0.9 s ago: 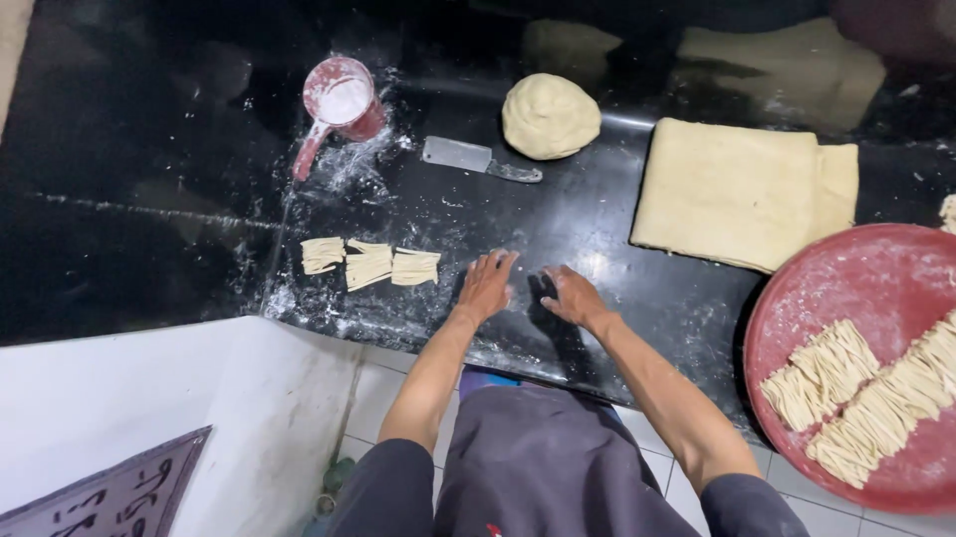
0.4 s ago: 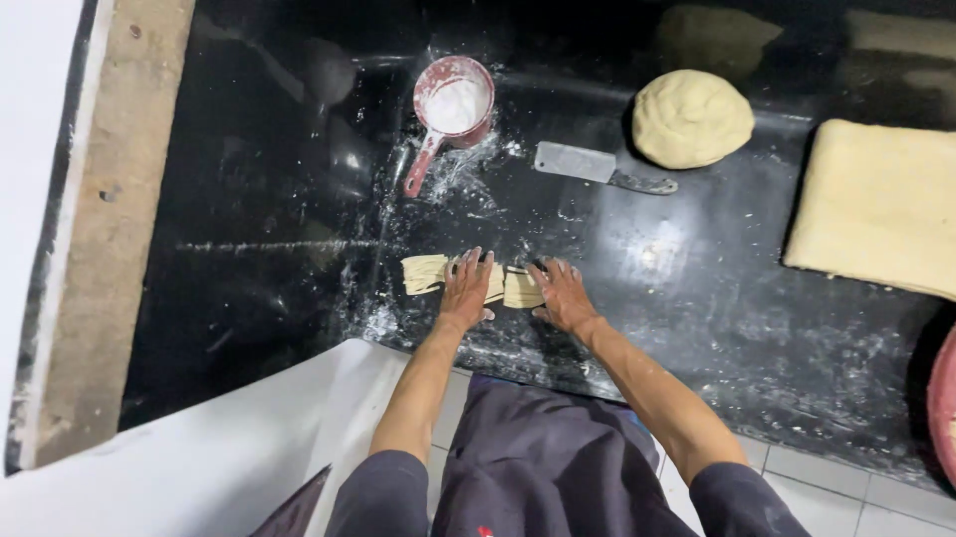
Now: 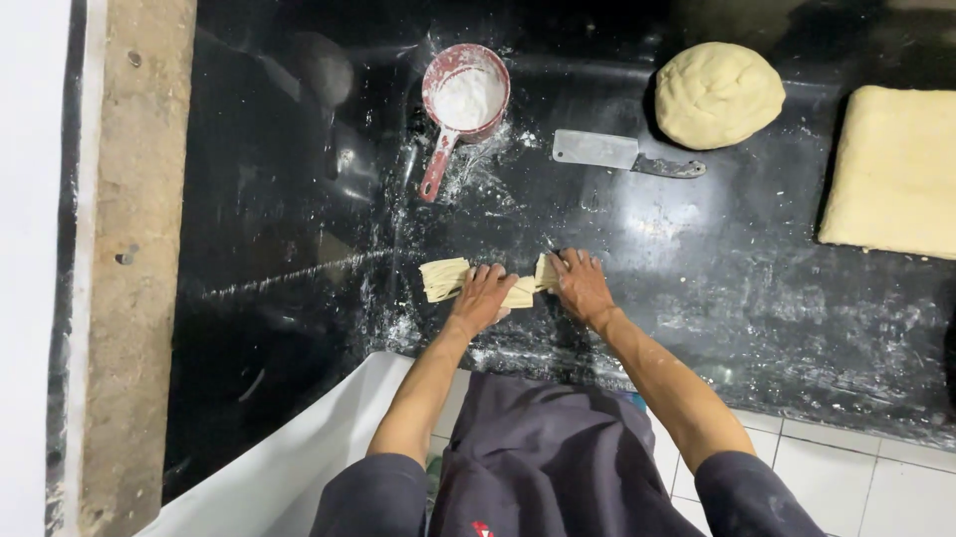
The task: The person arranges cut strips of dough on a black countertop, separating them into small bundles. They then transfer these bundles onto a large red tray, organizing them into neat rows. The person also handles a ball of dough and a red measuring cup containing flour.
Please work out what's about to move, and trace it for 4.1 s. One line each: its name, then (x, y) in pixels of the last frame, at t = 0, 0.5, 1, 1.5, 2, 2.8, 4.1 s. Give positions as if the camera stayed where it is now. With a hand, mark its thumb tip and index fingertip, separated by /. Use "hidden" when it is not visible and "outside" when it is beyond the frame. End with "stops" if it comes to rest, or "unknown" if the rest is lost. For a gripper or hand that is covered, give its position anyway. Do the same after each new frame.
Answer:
bundle of dough strips: (511, 294) (541, 305) (542, 299) (540, 302) (473, 325) (473, 313) (837, 361)
left hand: (514, 308)/(514, 281) (529, 320)/(528, 275) (522, 318)/(549, 255) (530, 320)/(539, 282) (469, 342)/(469, 304) (469, 329)/(465, 288) (802, 378)/(820, 340)
right hand: (552, 293)/(550, 259) (548, 275)/(550, 245) (555, 325)/(557, 259) (552, 306)/(551, 295) (487, 329)/(480, 310) (484, 320)/(479, 296) (828, 392)/(825, 345)

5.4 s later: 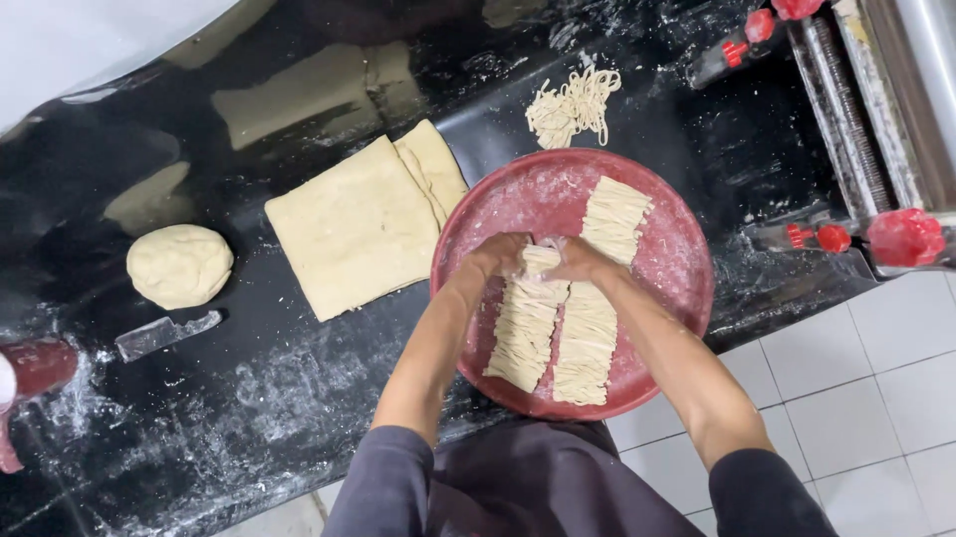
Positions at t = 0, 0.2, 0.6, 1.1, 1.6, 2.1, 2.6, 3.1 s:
large round red tray: (571, 283) (571, 283) (571, 283) (571, 283) (562, 282) (548, 270) (589, 305) (579, 250)
left hand: (522, 277)/(528, 242) (532, 273)/(526, 246) (527, 265)/(530, 247) (500, 242)/(497, 215) (475, 302)/(426, 286) (450, 325)/(402, 324) (442, 388)/(410, 386) (450, 286)/(438, 276)
right hand: (542, 288)/(543, 250) (548, 271)/(554, 245) (548, 266)/(550, 247) (585, 238)/(586, 235) (669, 267)/(706, 242) (704, 256)/(718, 227) (855, 294)/(858, 246) (726, 252)/(729, 228)

